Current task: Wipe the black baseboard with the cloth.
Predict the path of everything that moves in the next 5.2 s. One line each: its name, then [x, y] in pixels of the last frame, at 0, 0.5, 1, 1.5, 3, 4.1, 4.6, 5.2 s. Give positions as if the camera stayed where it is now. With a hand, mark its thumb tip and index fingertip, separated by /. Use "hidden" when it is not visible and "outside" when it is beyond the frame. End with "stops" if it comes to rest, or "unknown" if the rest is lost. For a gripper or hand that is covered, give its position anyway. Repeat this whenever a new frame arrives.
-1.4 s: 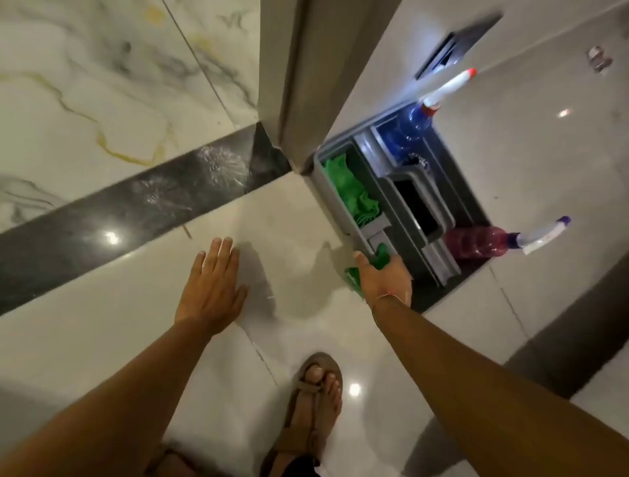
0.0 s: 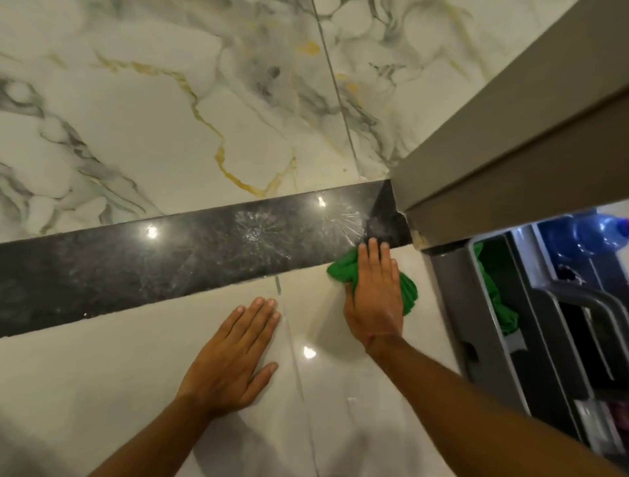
green cloth: [374, 278] [385, 227] [362, 214] [272, 242] [70, 272] outside outside [105, 257]
left hand: [273, 362]/[273, 312] [271, 362]/[271, 314] [218, 375]/[207, 326] [191, 363]/[165, 322] outside outside outside [70, 386]/[7, 370]
right hand: [354, 282]/[368, 245] [368, 241]/[374, 206] [332, 207]/[356, 184] [254, 262]/[255, 223] [57, 302]/[35, 255] outside outside [79, 285]/[57, 241]

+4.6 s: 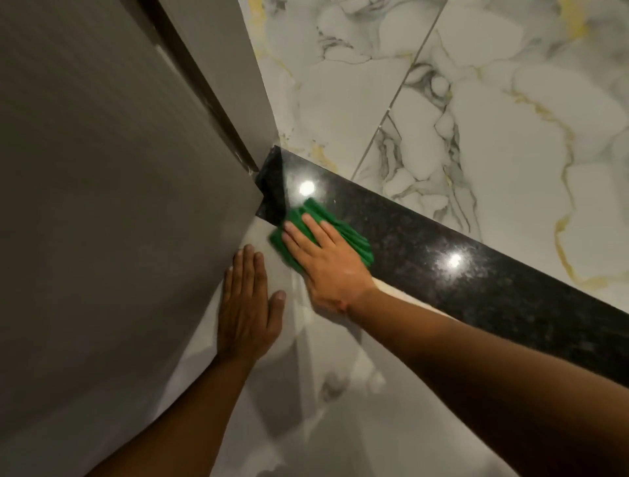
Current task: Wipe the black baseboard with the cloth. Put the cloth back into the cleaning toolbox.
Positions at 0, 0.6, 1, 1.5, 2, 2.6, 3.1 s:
green cloth: [320, 241] [428, 247] [486, 280] [579, 360] outside outside outside
left hand: [277, 289]/[255, 254] [341, 319]/[315, 275] [395, 344]/[373, 295] [452, 382]/[437, 327] [499, 417]/[501, 360] [574, 471]/[584, 410] outside
right hand: [306, 269]/[288, 227] [396, 254]/[408, 214] [451, 288]/[465, 249] [541, 378]/[542, 333] outside outside outside

